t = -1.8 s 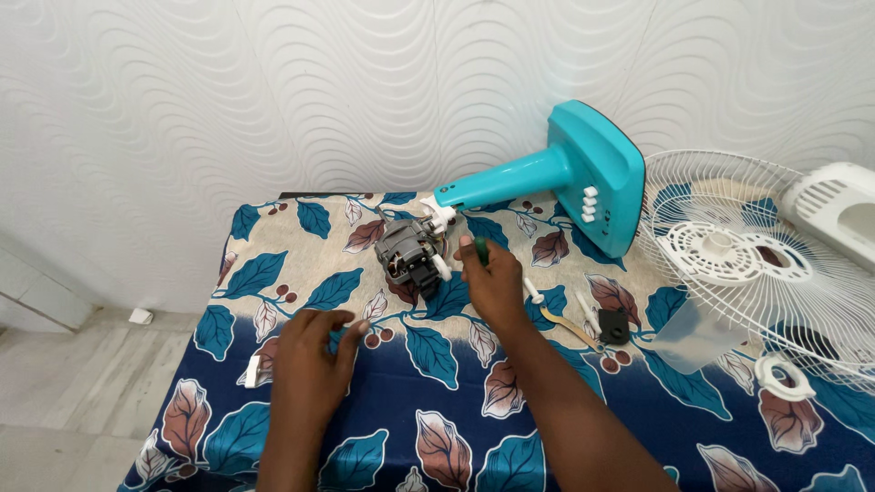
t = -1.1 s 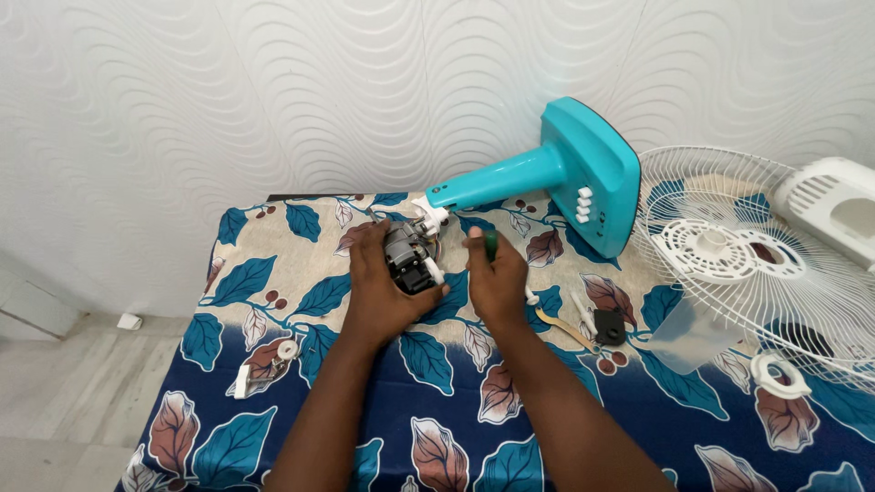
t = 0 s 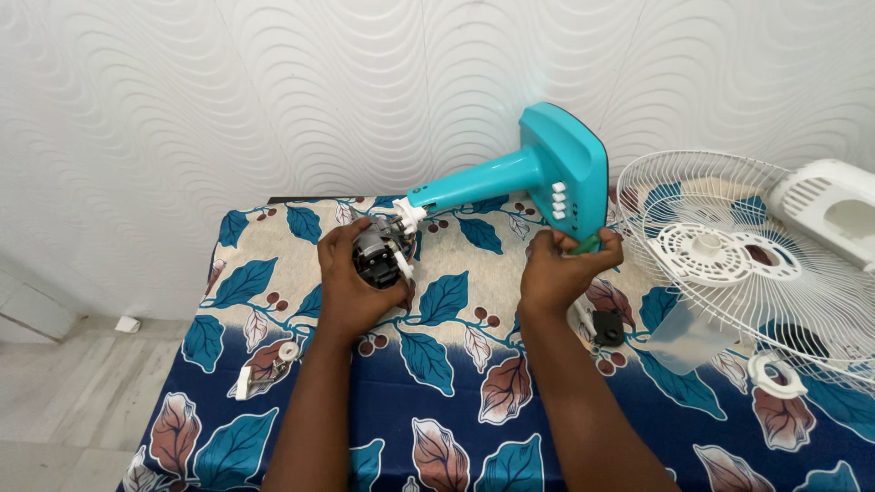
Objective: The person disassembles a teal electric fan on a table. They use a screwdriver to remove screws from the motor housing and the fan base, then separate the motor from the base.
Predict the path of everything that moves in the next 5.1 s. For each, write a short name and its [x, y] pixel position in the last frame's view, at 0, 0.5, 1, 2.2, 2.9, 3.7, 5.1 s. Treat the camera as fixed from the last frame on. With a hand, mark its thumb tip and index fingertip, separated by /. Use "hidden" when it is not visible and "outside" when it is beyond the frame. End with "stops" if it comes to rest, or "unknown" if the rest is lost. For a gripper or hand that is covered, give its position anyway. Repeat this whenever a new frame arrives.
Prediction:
teal fan stand with attached motor: [511, 174] [505, 174] [500, 175] [480, 176] [467, 180] [438, 181] [420, 216]
green-handled screwdriver: [585, 246] [587, 243] [582, 240] [548, 241] [526, 251] [481, 280] [439, 315]
left hand: [403, 287]/[366, 223] [389, 285]/[360, 225] [383, 287]/[357, 228] [347, 256]/[317, 219] [338, 246]/[277, 237] [314, 243]/[285, 237] [352, 239]/[363, 227]
right hand: [546, 230]/[599, 225] [550, 230]/[599, 232] [551, 224]/[588, 217] [517, 221]/[552, 212] [495, 228]/[523, 220] [453, 248]/[483, 230] [407, 305]/[432, 311]

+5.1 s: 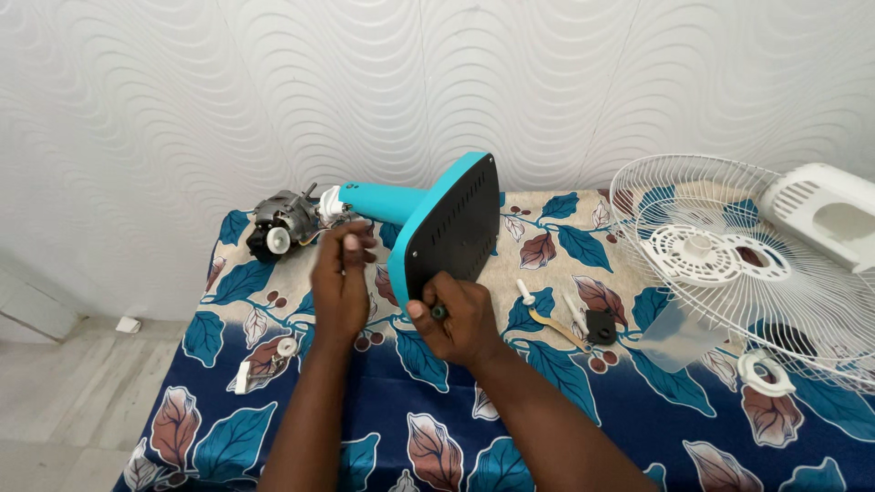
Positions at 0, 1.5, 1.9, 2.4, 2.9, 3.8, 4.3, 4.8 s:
green-handled screwdriver: [439, 312] [483, 338] [488, 338] [488, 338] [484, 339] [468, 337] [476, 342] [476, 339]
left hand: [355, 238]/[365, 227] [434, 315]/[414, 273] [436, 316]/[425, 285] [436, 315]/[430, 300] [437, 316]/[431, 312] stops
right hand: [408, 301]/[433, 307] [483, 343]/[494, 340] [488, 345]/[483, 334] [491, 341]/[486, 334] [486, 340]/[482, 341] [465, 341]/[475, 337] [465, 345]/[471, 334] [467, 344]/[468, 326]

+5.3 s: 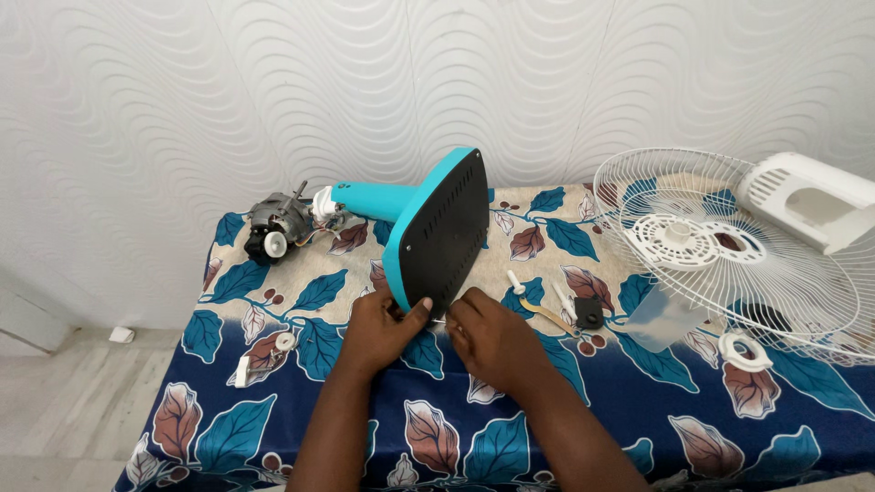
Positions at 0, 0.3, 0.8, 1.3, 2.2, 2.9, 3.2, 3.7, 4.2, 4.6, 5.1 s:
small silver screw: [433, 318] [433, 318] [433, 318] [433, 318] [433, 318] [437, 312] [440, 307] [431, 317] [403, 332] hidden hidden
left hand: [428, 304]/[416, 306] [428, 304]/[419, 303] [428, 304]/[419, 304] [429, 305]/[420, 307] [429, 304]/[420, 305] [428, 305]/[414, 299] [432, 309]/[399, 278] [425, 325]/[422, 312] [394, 332]/[395, 327] [314, 350]/[317, 344] [287, 352]/[290, 346]
right hand: [452, 329]/[450, 316] [443, 333]/[441, 315] [442, 329]/[438, 309] [440, 336]/[439, 307] [438, 336]/[436, 307] [445, 325]/[445, 310] [455, 316]/[448, 301] [444, 321]/[441, 313] [434, 320]/[439, 314] stops

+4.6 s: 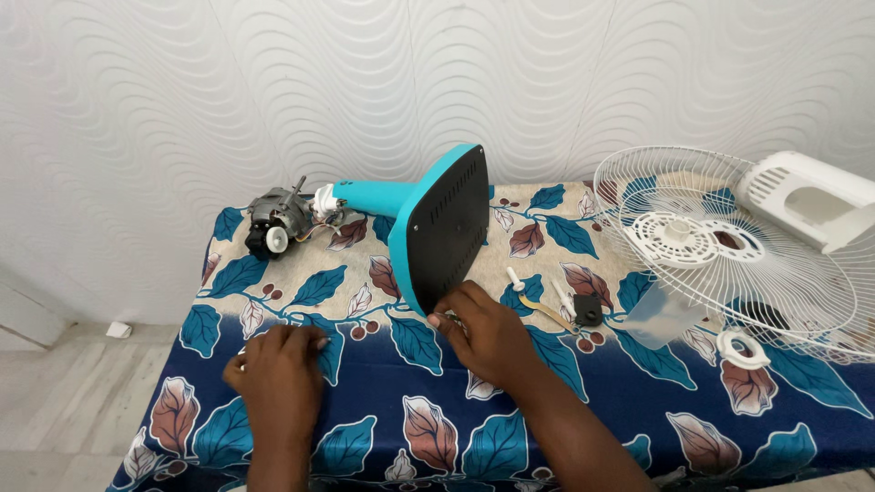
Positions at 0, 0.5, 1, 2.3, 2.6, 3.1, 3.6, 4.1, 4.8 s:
green-handled screwdriver: [453, 317] [454, 318] [456, 313] [460, 271] [477, 266] [473, 263] [471, 259] [463, 256] [464, 255]
left hand: [315, 346]/[318, 339] [288, 347]/[291, 342] [291, 342]/[286, 341] [426, 287]/[400, 233] [432, 291]/[412, 246] stops
right hand: [432, 321]/[440, 315] [432, 321]/[440, 313] [442, 320]/[445, 308] [462, 287]/[462, 256] [473, 276]/[472, 263] [474, 268]/[472, 261] [465, 260]/[469, 261] [452, 260]/[475, 260] [456, 268]/[471, 251]

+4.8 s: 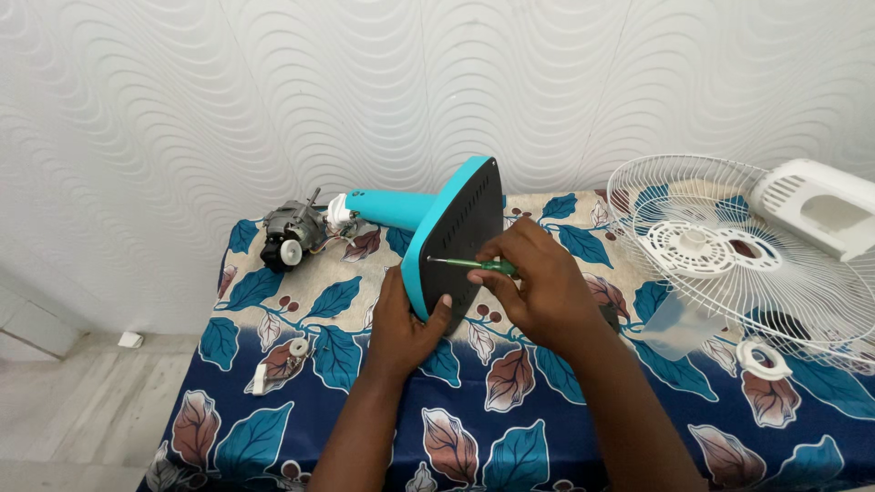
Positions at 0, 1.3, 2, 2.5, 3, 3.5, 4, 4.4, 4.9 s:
green-handled screwdriver: [480, 265] [474, 262] [482, 261] [475, 243] [442, 267] [445, 251] [445, 257] [442, 270] [473, 272]
small silver screw: [428, 258] [428, 258] [428, 258] [428, 258] [431, 257] [431, 257] [432, 258] [433, 261] [446, 284]
right hand: [472, 278]/[487, 261] [471, 255]/[467, 240] [470, 276]/[473, 233] [459, 256]/[469, 251] [439, 277]/[436, 253] [431, 262]/[440, 258] [436, 271]/[438, 252] [438, 278]/[441, 256] [448, 288]/[448, 278]

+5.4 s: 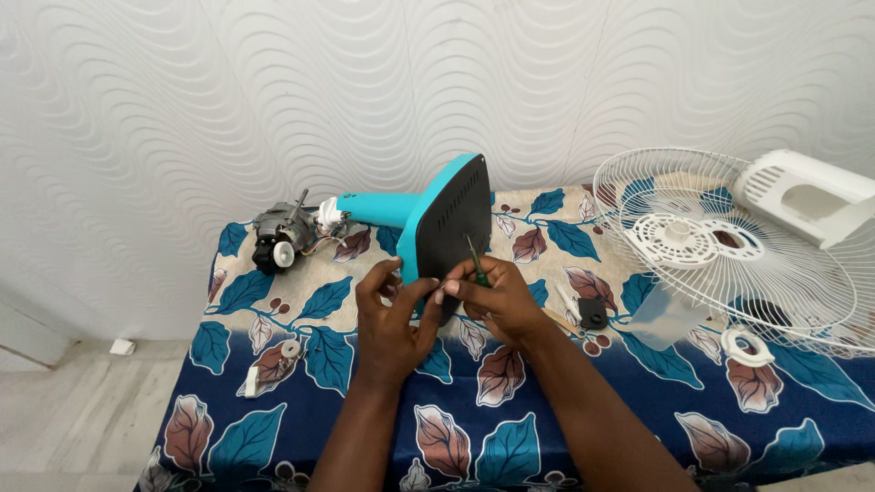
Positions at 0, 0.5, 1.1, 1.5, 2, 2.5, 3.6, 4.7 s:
green-handled screwdriver: [477, 267] [471, 266] [468, 263] [466, 263] [459, 264] [494, 244] [513, 242] [520, 265]
small silver screw: [442, 284] [420, 297] hidden hidden hidden hidden hidden hidden
left hand: [440, 295]/[431, 284] [417, 301]/[408, 293] [311, 353]/[302, 351] [331, 335]/[319, 326] [439, 296]/[412, 256] [423, 309]/[396, 266] stops
right hand: [453, 285]/[452, 281] [455, 276]/[455, 282] [454, 276]/[458, 285] [454, 276]/[456, 286] [462, 280]/[452, 286] [504, 250]/[488, 260] [508, 244]/[505, 244] [515, 267]/[520, 261]

